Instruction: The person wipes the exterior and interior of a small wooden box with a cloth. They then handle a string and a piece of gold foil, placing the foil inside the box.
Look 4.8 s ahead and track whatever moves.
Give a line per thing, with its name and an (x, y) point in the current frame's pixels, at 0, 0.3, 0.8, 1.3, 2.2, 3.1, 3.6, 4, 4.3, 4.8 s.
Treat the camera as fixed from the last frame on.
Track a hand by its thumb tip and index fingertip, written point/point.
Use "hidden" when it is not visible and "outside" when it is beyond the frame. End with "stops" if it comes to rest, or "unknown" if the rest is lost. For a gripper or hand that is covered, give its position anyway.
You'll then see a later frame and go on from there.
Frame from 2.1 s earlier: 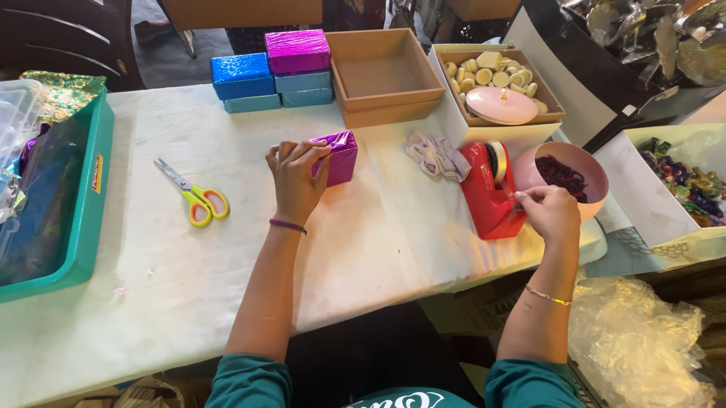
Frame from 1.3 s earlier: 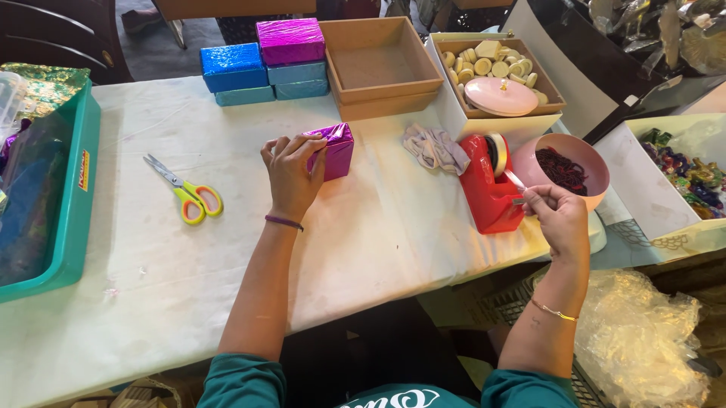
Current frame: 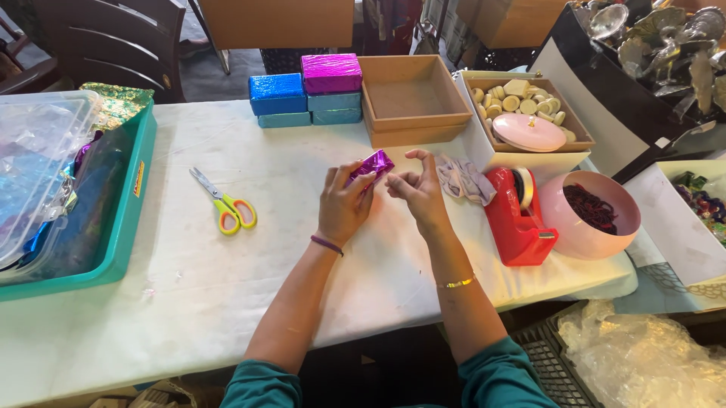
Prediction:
magenta foil-wrapped box: (372, 169) (380, 171) (381, 170) (367, 163) (366, 174) (342, 171) (368, 167) (285, 112) (243, 67) (273, 67)
left hand: (370, 187)/(372, 175) (377, 191)/(383, 179) (377, 191)/(380, 179) (364, 179)/(365, 166) (361, 183)/(364, 168) (318, 164)/(304, 149) (332, 159)/(305, 152) (250, 114)/(251, 119) (213, 60)/(217, 72) (248, 52)/(242, 66)
right hand: (392, 176)/(407, 157) (389, 170)/(413, 161) (390, 173)/(409, 169) (375, 175)/(396, 187) (393, 180)/(394, 145) (387, 160)/(403, 131) (402, 153)/(387, 155) (371, 174)/(378, 157) (363, 174)/(368, 154) (366, 168)/(370, 148)

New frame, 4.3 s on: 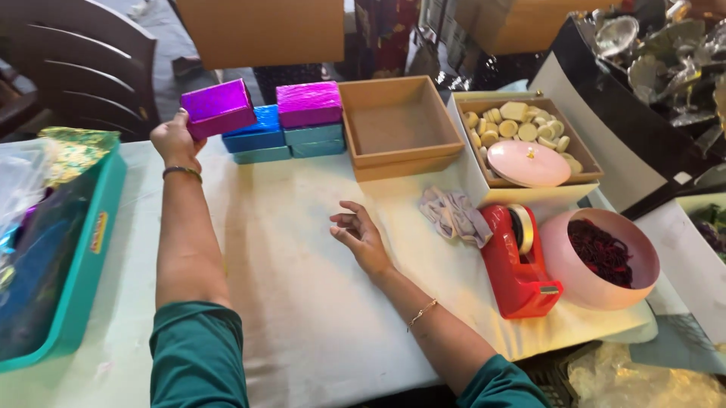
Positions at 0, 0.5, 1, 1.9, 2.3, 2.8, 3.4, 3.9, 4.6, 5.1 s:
magenta foil-wrapped box: (218, 109) (250, 105) (255, 103) (250, 109) stops
small wooden box: hidden hidden hidden outside outside outside outside (341, 248) (351, 241) (344, 245)
pale pink cloth: (455, 215) (455, 215) (455, 215) (455, 215) (455, 215) (455, 215) (427, 207) (421, 215) (396, 236) (390, 243)
left hand: (182, 107)/(187, 118) (220, 96)/(216, 109) (224, 89)/(221, 111) unknown
right hand: (334, 230)/(341, 205) (335, 225)/(342, 200) (331, 226)/(341, 198) (291, 276)/(290, 243) (288, 287)/(284, 258) (307, 278)/(302, 250) (425, 225)/(430, 209) (422, 222)/(422, 205) (372, 274)/(381, 208) (375, 264)/(382, 219)

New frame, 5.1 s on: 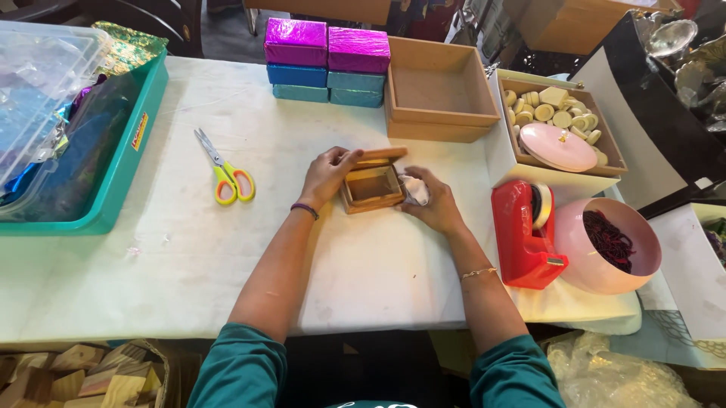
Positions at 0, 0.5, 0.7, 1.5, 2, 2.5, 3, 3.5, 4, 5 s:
small wooden box: (372, 185) (363, 160) (358, 161) (368, 161) (361, 163) (385, 154) (387, 155) (376, 154) (376, 160) (366, 165)
pale pink cloth: (415, 190) (416, 149) (374, 129) (394, 130) (383, 129) (357, 140) (366, 145) (349, 157) (352, 161) (368, 139)
left hand: (362, 155)/(352, 164) (365, 190)/(340, 134) (366, 186)/(340, 133) (375, 187)/(353, 129) (373, 183)/(353, 130) (372, 180)/(361, 143) (377, 187)/(364, 144) (373, 192)/(360, 143) (370, 185)/(356, 142) (380, 192)/(358, 136)
right hand: (398, 208)/(411, 167) (427, 160)/(420, 133) (371, 157)/(374, 123) (381, 155)/(387, 128) (365, 166)/(372, 134) (358, 170)/(353, 146) (370, 163)/(372, 128) (363, 165)/(357, 139) (360, 166)/(357, 144) (384, 154)/(377, 132)

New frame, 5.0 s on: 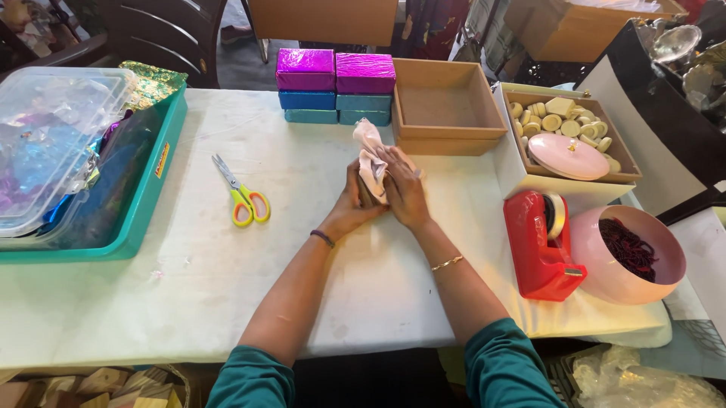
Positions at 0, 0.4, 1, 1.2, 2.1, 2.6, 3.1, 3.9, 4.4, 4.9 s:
small wooden box: (373, 185) (379, 178) (376, 191) (377, 191) (383, 190) (388, 193) (389, 193) (400, 180) (399, 176) (396, 175)
pale pink cloth: (371, 161) (361, 179) (384, 185) (374, 187) (395, 181) (400, 179) (400, 177) (375, 184) (370, 185) (372, 179)
left hand: (388, 211)/(365, 156) (381, 203)/(357, 155) (388, 211)/(380, 175) (385, 208)/(376, 178) (395, 211)/(386, 175) (396, 213)/(391, 172) (393, 213)/(392, 172) (387, 205)/(383, 174) (383, 208)/(380, 192) (386, 205)/(381, 187)
right hand: (391, 173)/(383, 152) (379, 187)/(366, 170) (392, 170)/(386, 169) (379, 177)/(374, 164) (394, 167)/(385, 164) (397, 165)/(390, 159) (396, 164)/(392, 159) (366, 187)/(362, 177) (357, 192)/(357, 171) (362, 187)/(362, 173)

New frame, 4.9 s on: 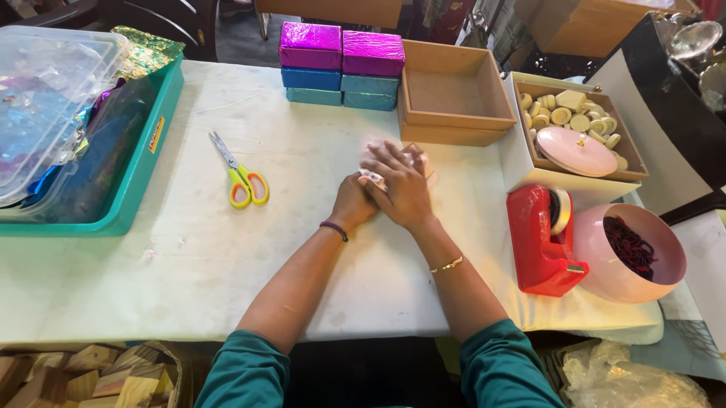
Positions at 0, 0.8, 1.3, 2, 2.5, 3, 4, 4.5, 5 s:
small wooden box: (403, 164) (393, 182) (394, 187) (402, 173) (410, 185) (393, 190) (394, 188) (395, 187) (400, 180)
pale pink cloth: (379, 168) (404, 158) (407, 161) (377, 169) (425, 154) (406, 172) (412, 168) (404, 166) (414, 152)
left hand: (391, 195)/(386, 176) (399, 202)/(394, 165) (398, 207)/(396, 168) (388, 201)/(384, 183) (402, 214)/(405, 168) (402, 205)/(396, 184) (401, 201)/(392, 189) (406, 204)/(391, 189) (410, 202)/(393, 188)
right hand: (368, 175)/(369, 161) (395, 157)/(394, 147) (399, 158)/(398, 149) (376, 179)/(370, 163) (444, 141)/(429, 148) (384, 170)/(386, 167) (385, 174)/(382, 167) (400, 163)/(403, 162) (424, 150)/(414, 149)

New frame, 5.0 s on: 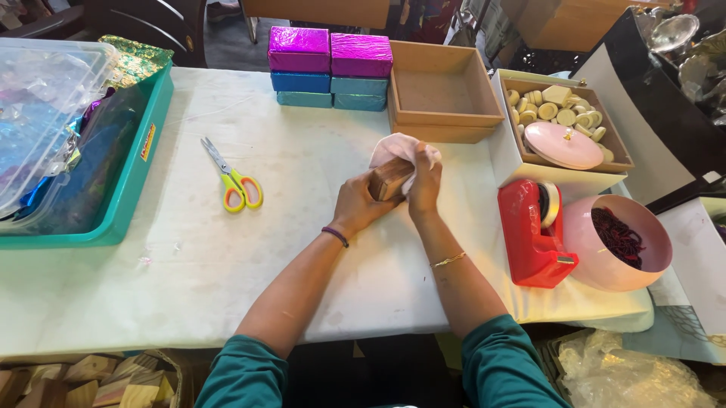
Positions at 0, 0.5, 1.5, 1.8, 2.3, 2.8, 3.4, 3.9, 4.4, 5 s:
pale pink cloth: (403, 151) (399, 157) (394, 171) (391, 163) (394, 161) (390, 163) (375, 168) (382, 168) (395, 156) (391, 163)
left hand: (400, 201)/(383, 187) (399, 201)/(382, 187) (386, 196)/(377, 188) (395, 200)/(383, 180) (396, 200)/(383, 185) (393, 201)/(385, 184) (391, 197)/(383, 181) (393, 196)/(378, 183) (400, 199)/(388, 172) (399, 201)/(387, 175)
right hand: (412, 149)/(403, 148) (398, 159)/(393, 152) (377, 179)/(370, 162) (390, 171)/(387, 152) (389, 172)/(384, 154) (391, 173)/(384, 156) (375, 181)/(372, 161) (377, 174)/(379, 154) (397, 160)/(399, 148) (396, 162)/(393, 148)

